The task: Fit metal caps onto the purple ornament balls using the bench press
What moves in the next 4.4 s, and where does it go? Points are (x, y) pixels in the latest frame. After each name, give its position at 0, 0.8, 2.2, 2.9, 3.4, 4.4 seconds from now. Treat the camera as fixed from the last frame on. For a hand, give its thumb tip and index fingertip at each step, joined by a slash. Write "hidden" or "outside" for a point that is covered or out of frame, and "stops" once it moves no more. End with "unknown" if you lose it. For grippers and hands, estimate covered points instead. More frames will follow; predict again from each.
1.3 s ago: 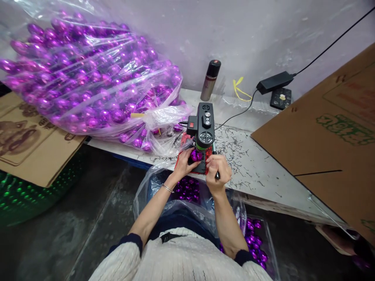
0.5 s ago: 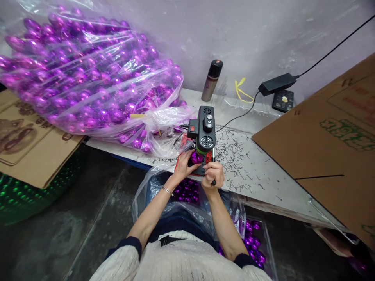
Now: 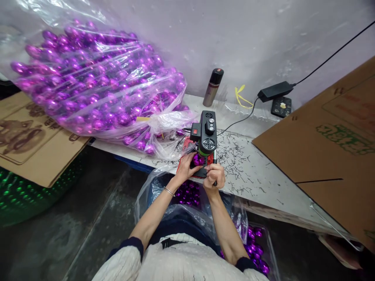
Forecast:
black press lever handle: (215, 182) (221, 178) (224, 177) (223, 178) (223, 179) (216, 183)
purple ornament ball: (199, 160) (190, 196) hidden hidden hidden hidden
left hand: (201, 166)/(197, 153) (191, 175)/(186, 159) (199, 167)/(193, 154) (198, 167)/(194, 154) (202, 166)/(197, 152) (202, 167)/(197, 154)
right hand: (212, 174)/(206, 176) (216, 166)/(209, 173) (218, 162)/(211, 169) (217, 164)/(211, 170) (216, 164)/(210, 171) (213, 175)/(207, 177)

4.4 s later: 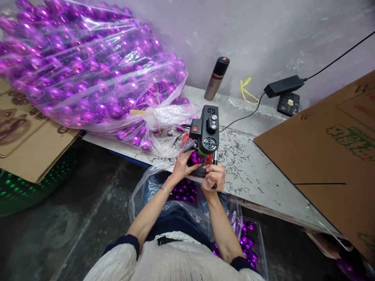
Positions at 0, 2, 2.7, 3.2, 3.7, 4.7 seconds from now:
black press lever handle: (214, 184) (218, 183) (226, 180) (223, 181) (224, 182) (214, 183)
purple ornament ball: (181, 129) (174, 129) (186, 157) (194, 155) (198, 158) (197, 158)
left hand: (200, 164)/(196, 151) (177, 127)/(175, 123) (189, 157)/(183, 150) (198, 160)/(190, 149) (200, 165)/(195, 150) (199, 164)/(196, 152)
right hand: (212, 176)/(205, 178) (215, 169)/(207, 176) (220, 164)/(212, 172) (218, 167)/(210, 173) (217, 168)/(209, 172) (212, 176)/(205, 177)

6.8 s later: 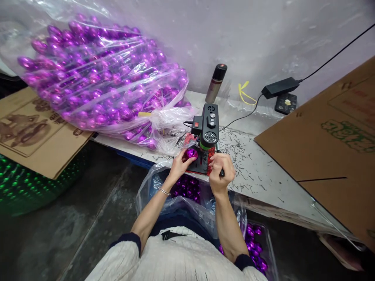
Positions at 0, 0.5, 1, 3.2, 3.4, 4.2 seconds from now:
black press lever handle: (222, 173) (221, 174) (215, 177) (218, 175) (218, 174) (221, 174)
purple ornament ball: (192, 154) (200, 156) (199, 156) hidden hidden hidden
left hand: (195, 157)/(190, 148) (203, 161)/(198, 149) (202, 162)/(196, 150) unknown
right hand: (216, 159)/(209, 166) (216, 161)/(209, 166) (212, 166)/(206, 169) (214, 163)/(206, 169) (214, 163)/(206, 170) (216, 161)/(208, 167)

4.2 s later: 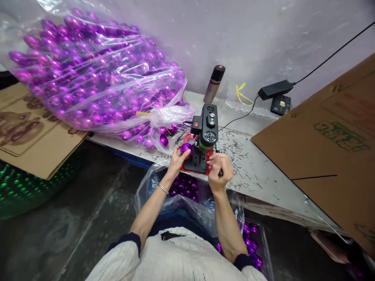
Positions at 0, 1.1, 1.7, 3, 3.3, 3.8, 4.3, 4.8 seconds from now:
purple ornament ball: (186, 149) (198, 154) (198, 154) (187, 192) hidden hidden hidden hidden
purple ornament ball: (164, 141) (164, 141) (164, 141) (164, 141) (160, 139) (181, 150) (195, 155) (199, 155)
left hand: (190, 149)/(184, 143) (201, 162)/(196, 149) (201, 162)/(196, 150) (185, 169)/(180, 154) (165, 141)/(166, 135) (181, 150)/(182, 146) (200, 161)/(194, 149) (202, 161)/(197, 148)
right hand: (215, 160)/(208, 166) (214, 162)/(207, 167) (211, 167)/(206, 170) (215, 160)/(207, 167) (214, 161)/(207, 169) (216, 159)/(208, 167) (217, 158)/(210, 165) (214, 162)/(208, 167)

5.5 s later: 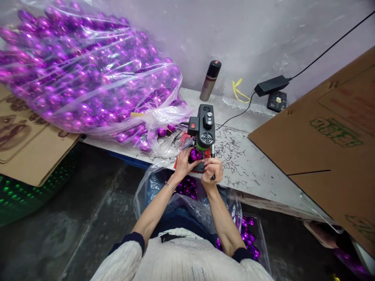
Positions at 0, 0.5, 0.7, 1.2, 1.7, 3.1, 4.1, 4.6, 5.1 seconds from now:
black press lever handle: (213, 176) (209, 175) (223, 168) (217, 173) (221, 171) (214, 176) (224, 168) (217, 174) (219, 172)
purple ornament ball: (196, 155) (195, 156) (194, 157) (182, 200) hidden hidden hidden hidden hidden
purple ornament ball: (162, 132) (162, 132) (162, 132) (160, 132) (173, 143) (196, 154) (195, 157) hidden hidden
purple ornament ball: (171, 128) (171, 128) (171, 128) (171, 128) (171, 128) (171, 128) (171, 128) (172, 130) (175, 140)
left hand: (200, 159)/(194, 148) (201, 158)/(195, 147) (200, 163)/(195, 150) (166, 135)/(170, 132) (177, 145)/(174, 137) (199, 161)/(193, 148) (198, 165)/(193, 152) (178, 133)/(174, 127) (175, 136)/(176, 136)
right hand: (210, 168)/(204, 170) (208, 168)/(203, 171) (218, 156)/(210, 162) (212, 161)/(206, 168) (216, 157)/(209, 166) (209, 167)/(203, 170) (217, 157)/(210, 164) (212, 161)/(205, 169) (215, 159)/(207, 166)

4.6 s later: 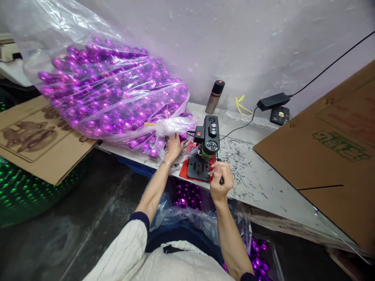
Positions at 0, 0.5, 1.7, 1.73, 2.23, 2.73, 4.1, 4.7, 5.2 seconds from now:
purple ornament ball: (179, 138) (182, 147) (201, 163) (201, 163) (202, 164) (202, 163) hidden hidden hidden
purple ornament ball: hidden hidden hidden hidden hidden hidden hidden (183, 149) (189, 165)
left hand: (184, 142)/(181, 136) (182, 144)/(183, 145) (203, 170)/(198, 159) (203, 170)/(198, 159) (203, 170)/(197, 159) (202, 169)/(198, 159) (192, 137)/(190, 139) (180, 146)/(184, 149) (193, 166)/(186, 157)
right hand: (217, 168)/(210, 176) (220, 165)/(212, 172) (221, 165)/(213, 173) (220, 167)/(212, 174) (215, 175)/(208, 177) (216, 176)/(209, 179) (218, 169)/(211, 176) (220, 164)/(213, 172) (220, 164)/(212, 171)

